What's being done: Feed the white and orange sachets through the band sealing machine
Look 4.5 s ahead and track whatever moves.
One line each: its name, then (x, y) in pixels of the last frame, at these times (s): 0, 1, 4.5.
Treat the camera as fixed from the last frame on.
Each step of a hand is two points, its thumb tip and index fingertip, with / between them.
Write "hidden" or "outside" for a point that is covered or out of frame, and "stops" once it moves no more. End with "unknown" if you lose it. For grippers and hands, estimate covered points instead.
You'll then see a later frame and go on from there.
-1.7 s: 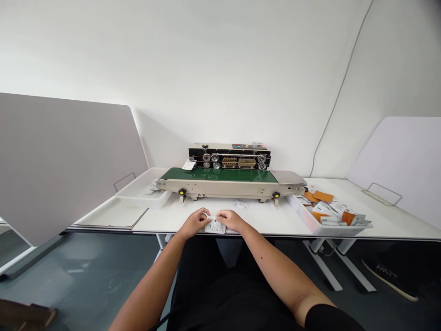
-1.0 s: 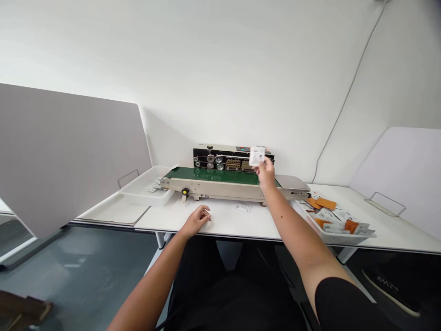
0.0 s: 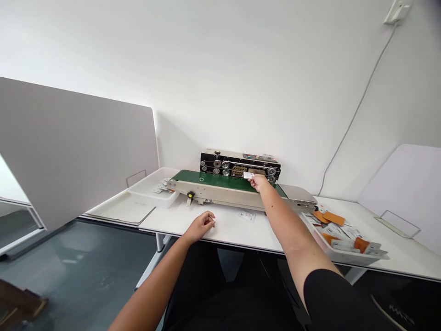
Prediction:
white sachet: (248, 175) (230, 180) hidden
white sachet: (247, 216) (244, 220) (223, 170)
right hand: (250, 174)/(250, 175) (245, 223)/(244, 215) (319, 210)/(330, 215)

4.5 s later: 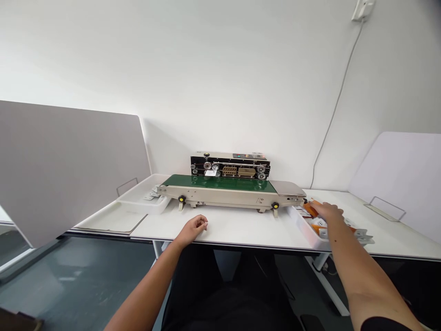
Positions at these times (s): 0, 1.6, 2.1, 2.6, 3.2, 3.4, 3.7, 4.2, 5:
bunch of white and orange sachets: (314, 210) (312, 209) (314, 205) (317, 201) (331, 194) (336, 190) (332, 182) (324, 184) (216, 215)
left hand: (207, 224)/(207, 224) (208, 226)/(208, 226) (208, 226)/(208, 226) (208, 225)/(208, 226) (208, 226)/(208, 227) (208, 226)/(208, 227) (208, 227)/(208, 227) (208, 226)/(208, 227) (211, 231)/(209, 211)

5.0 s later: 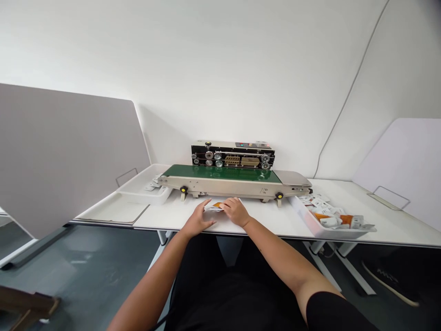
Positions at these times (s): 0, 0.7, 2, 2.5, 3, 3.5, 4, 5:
white sachet: hidden (206, 211) (202, 217) (198, 205) (260, 169) (242, 168) (208, 168) (208, 168)
white sachet: hidden hidden hidden (237, 211) (237, 211) (237, 211) (237, 211) (254, 216)
left hand: (214, 221)/(211, 201) (206, 210)/(204, 214) (206, 210)/(205, 216) (210, 216)/(212, 216) (210, 216)/(212, 216) (210, 216)/(212, 217) (213, 223)/(216, 216) (219, 233)/(224, 220)
right hand: (224, 209)/(218, 208) (224, 217)/(218, 215) (219, 209)/(213, 211) (230, 191)/(229, 191) (270, 170)/(271, 168) (255, 167)/(257, 166) (241, 200)/(239, 196) (254, 211)/(253, 207)

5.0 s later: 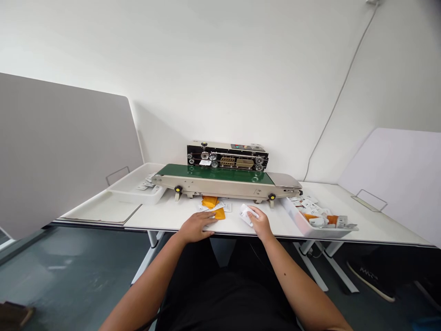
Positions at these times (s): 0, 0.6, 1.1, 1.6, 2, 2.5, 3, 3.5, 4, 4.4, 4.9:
white sachet: (247, 216) (247, 216) (245, 209) (245, 212) (230, 219) (211, 214) (211, 214) (232, 173) (257, 163) (262, 168) (244, 167)
left hand: (213, 233)/(218, 220) (212, 234)/(218, 221) (212, 234)/(217, 220) (212, 234)/(217, 221) (212, 231)/(215, 213) (206, 220)/(205, 206) (202, 213)/(203, 211) stops
right hand: (248, 211)/(247, 207) (250, 210)/(250, 209) (251, 208)/(252, 208) (252, 208)/(254, 209) (236, 211)/(238, 212) (216, 209)/(216, 209) (215, 214)/(213, 211) (238, 180)/(237, 175) (260, 170)/(260, 167) (266, 171)/(265, 168) (251, 166)/(251, 168)

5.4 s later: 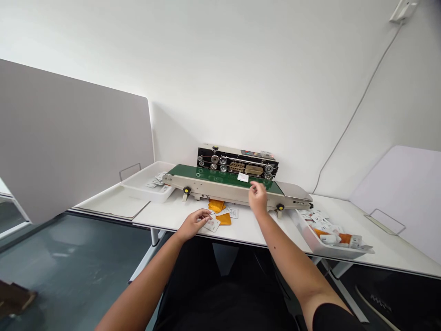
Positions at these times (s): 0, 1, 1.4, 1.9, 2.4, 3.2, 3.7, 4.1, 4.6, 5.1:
orange sachet: (224, 219) (229, 212) (214, 231) (213, 227) (213, 231) (213, 233) (216, 222) (218, 225) (246, 180) (281, 180)
left hand: (210, 218)/(211, 214) (214, 224)/(216, 213) (213, 222)/(213, 220) (211, 218)/(211, 213) (211, 222)/(211, 220) (213, 223)/(215, 222) (210, 216)/(209, 213) (212, 219)/(207, 216) stops
right hand: (251, 189)/(249, 184) (232, 209)/(228, 212) (216, 220)/(214, 223) (220, 221)/(219, 222) (220, 232)/(218, 227) (215, 235)/(213, 230) (218, 224)/(219, 214) (220, 221)/(219, 215) (252, 183)/(251, 179) (279, 183)/(281, 179)

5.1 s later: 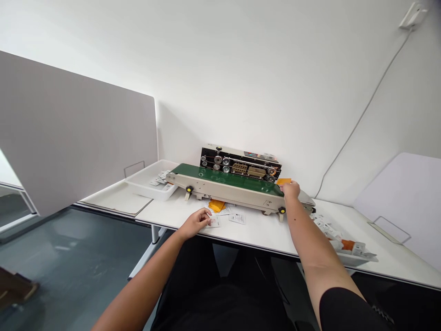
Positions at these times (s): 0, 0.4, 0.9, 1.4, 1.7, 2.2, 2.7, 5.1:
orange sachet: (284, 182) (265, 177) (288, 177) (270, 175) (255, 172) (255, 172) (255, 172) hidden
white sachet: (213, 222) (213, 222) (213, 222) (213, 222) (213, 222) (216, 223) (213, 215) (271, 178)
left hand: (212, 220)/(211, 217) (213, 220)/(211, 218) (213, 220)/(211, 219) (212, 220)/(211, 219) (212, 220)/(212, 218) (216, 227)/(220, 218) (206, 212)/(208, 214) (212, 223)/(212, 219)
right hand: (282, 186)/(284, 182) (265, 176)/(269, 176) (286, 181)/(290, 179) unknown

